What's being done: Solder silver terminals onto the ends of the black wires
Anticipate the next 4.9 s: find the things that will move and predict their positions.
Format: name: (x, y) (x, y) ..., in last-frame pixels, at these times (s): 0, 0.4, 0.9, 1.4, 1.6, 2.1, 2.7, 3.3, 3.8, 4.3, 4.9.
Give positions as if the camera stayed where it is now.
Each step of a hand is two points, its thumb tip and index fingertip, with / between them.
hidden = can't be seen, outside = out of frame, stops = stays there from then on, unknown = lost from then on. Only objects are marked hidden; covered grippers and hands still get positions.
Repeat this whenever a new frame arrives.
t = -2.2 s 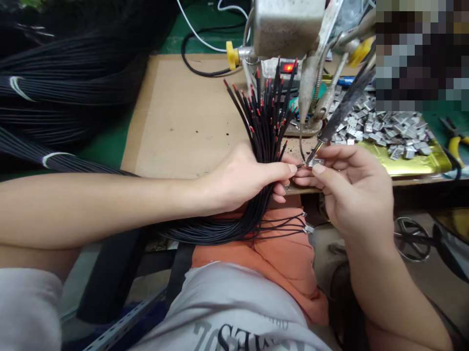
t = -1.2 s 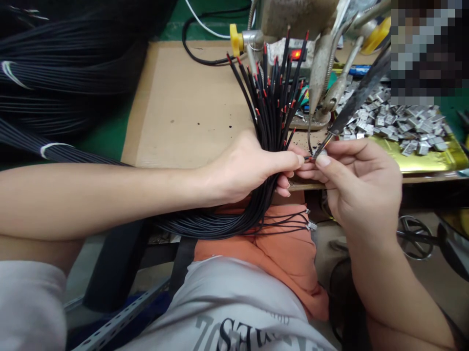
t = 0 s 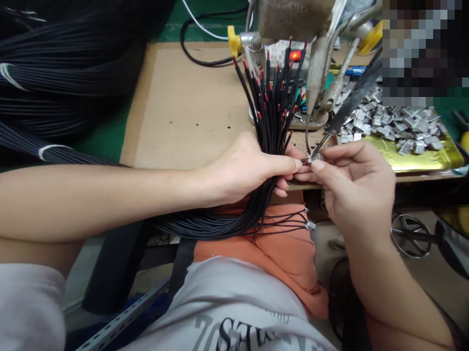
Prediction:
bundle of black wires with red tips: (272, 144) (275, 150) (276, 159) (276, 163) (277, 163) (274, 159) (272, 145) stops
small silver terminal: (314, 159) (316, 165) (319, 175) (320, 179) (320, 180) (317, 173) (314, 158) stops
left hand: (302, 168)/(304, 161) (302, 174)/(306, 169) (298, 181)/(307, 183) (302, 185)/(312, 189) (303, 183)/(312, 189) (293, 180)/(306, 174) (301, 164)/(303, 158) (299, 164)/(303, 158) (300, 169)/(303, 161) (297, 170)/(303, 161) (300, 166)/(303, 161)
right hand: (308, 161)/(327, 156) (304, 170)/(326, 164) (303, 178)/(322, 176) (303, 183)/(323, 181) (305, 183)/(320, 180) (310, 178)/(322, 168) (311, 157)/(324, 151) (314, 156)/(326, 151) (312, 158)/(324, 153) (307, 161)/(325, 160) (308, 160)/(325, 160)

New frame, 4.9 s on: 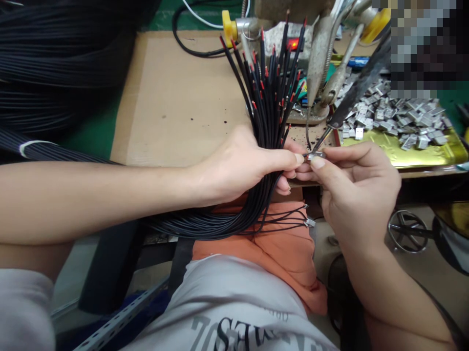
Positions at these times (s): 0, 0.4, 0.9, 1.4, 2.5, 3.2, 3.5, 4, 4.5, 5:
bundle of black wires with red tips: (270, 139) (272, 141) (270, 141) (274, 163) (271, 170) (270, 166) (269, 159) (267, 147) (267, 145) (269, 142)
small silver terminal: (316, 156) (316, 157) (315, 157) (324, 178) hidden hidden hidden hidden hidden hidden
small silver terminal: hidden hidden hidden hidden hidden (404, 142) (408, 145) (318, 156) stops
left hand: (300, 163)/(303, 157) (301, 163)/(304, 158) (299, 165)/(302, 163) (317, 179)/(311, 188) (308, 187)/(303, 187) (305, 185)/(311, 179) (301, 177)/(306, 172) (299, 165)/(306, 160) (303, 162)/(307, 156) (301, 161)/(306, 155)
right hand: (309, 156)/(326, 156) (310, 157)/(327, 156) (308, 160)/(326, 157) (320, 180)/(342, 166) (304, 183)/(314, 187) (397, 144)/(408, 147) (428, 124)/(409, 136) (311, 155)/(321, 148) (310, 153)/(328, 150) (311, 150)/(329, 148)

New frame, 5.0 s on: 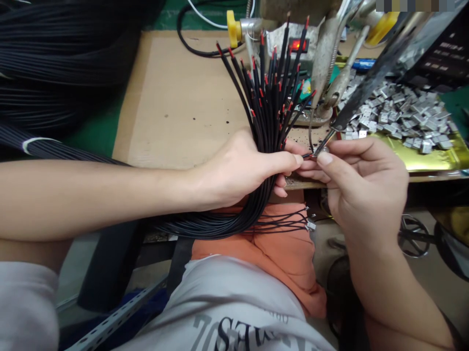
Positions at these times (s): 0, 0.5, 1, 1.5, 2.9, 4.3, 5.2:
bundle of black wires with red tips: (270, 143) (271, 144) (271, 144) (273, 146) (272, 147) (276, 170) (283, 191)
small silver terminal: (319, 155) (320, 154) (317, 156) (318, 157) (318, 160) (331, 186) hidden
left hand: (303, 162)/(308, 157) (306, 164)/(308, 157) (303, 164)/(307, 158) (302, 166)/(310, 165) (308, 166)/(313, 164) (316, 193)/(311, 194) (308, 218)/(314, 219)
right hand: (313, 152)/(331, 150) (315, 152)/(331, 150) (312, 155)/(329, 152) (307, 160)/(330, 159) (308, 160)/(333, 160) (304, 198)/(330, 176) (333, 183)/(343, 171)

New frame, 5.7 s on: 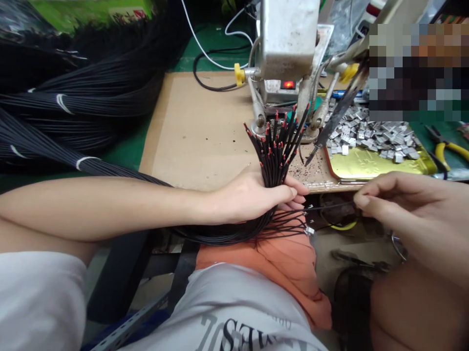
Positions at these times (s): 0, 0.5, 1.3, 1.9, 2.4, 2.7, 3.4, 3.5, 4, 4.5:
bundle of black wires with red tips: (273, 178) (276, 185) (274, 181) (266, 167) (266, 157) (266, 157) (266, 154) (267, 154) (267, 155) (268, 158)
small silver terminal: hidden hidden hidden (339, 161) (309, 166) (308, 166) (309, 165) (309, 164) (308, 166) (308, 169)
left hand: (296, 193)/(308, 193) (309, 204)/(304, 205) (303, 200)/(308, 193) (290, 185)/(301, 178) (287, 176)/(301, 172) (286, 175)/(299, 170) (287, 173)/(299, 168) (288, 173)/(298, 168) (288, 174)/(298, 173) (293, 183)/(300, 175)
right hand: (355, 196)/(360, 203) (309, 197)/(309, 199) (345, 148)/(345, 136) (336, 158)/(346, 157) (298, 167)/(317, 160) (302, 166)/(317, 163) (304, 162)/(317, 161) (304, 163)/(317, 161) (303, 164)/(316, 163) (301, 170)/(318, 167)

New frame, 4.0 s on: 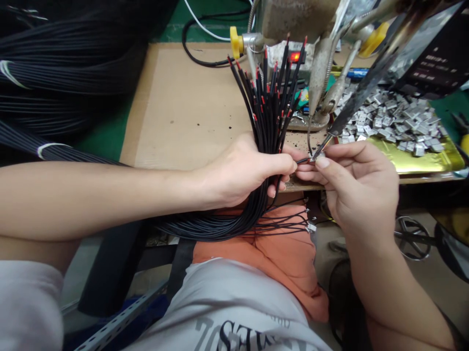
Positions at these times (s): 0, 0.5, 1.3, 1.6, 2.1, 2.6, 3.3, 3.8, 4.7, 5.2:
bundle of black wires with red tips: (270, 144) (270, 148) (270, 148) (271, 149) (276, 166) (284, 193) (278, 180) (281, 192) (275, 180) (275, 178)
small silver terminal: (317, 159) (317, 162) (318, 161) (315, 162) (330, 172) hidden hidden hidden hidden hidden
left hand: (294, 168)/(306, 167) (299, 179)/(308, 170) (302, 177)/(310, 169) (300, 178)/(307, 170) (314, 191)/(314, 180) (299, 222)/(312, 210) (313, 208)/(306, 203) (314, 215)/(313, 216) (311, 200)/(309, 201) (311, 201)/(309, 200)
right hand: (311, 157)/(327, 155) (308, 163)/(329, 160) (310, 162)/(330, 161) (306, 162)/(328, 161) (326, 171)/(345, 168) (294, 199)/(296, 204) (311, 190)/(320, 198) (299, 196)/(314, 207) (307, 194)/(317, 188) (310, 197)/(327, 201)

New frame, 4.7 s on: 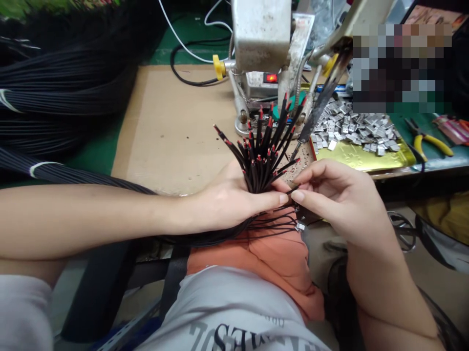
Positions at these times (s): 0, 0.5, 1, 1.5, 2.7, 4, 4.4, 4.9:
bundle of black wires with red tips: (258, 183) (258, 181) (255, 177) (250, 165) (253, 153) stops
small silver terminal: hidden hidden hidden (331, 147) (295, 162) stops
left hand: (290, 198)/(288, 199) (290, 199)/(288, 198) (288, 199)/(289, 185) (277, 182)/(286, 173) (272, 173)/(284, 167) (273, 175)/(285, 166) (276, 179)/(285, 170) (277, 179)/(283, 169)
right hand: (287, 194)/(295, 188) (289, 196)/(304, 198) (342, 144)/(338, 146) (333, 148)/(334, 144) (289, 160)/(303, 157) (289, 162)/(302, 158) (288, 165)/(304, 161) (287, 166)/(304, 163)

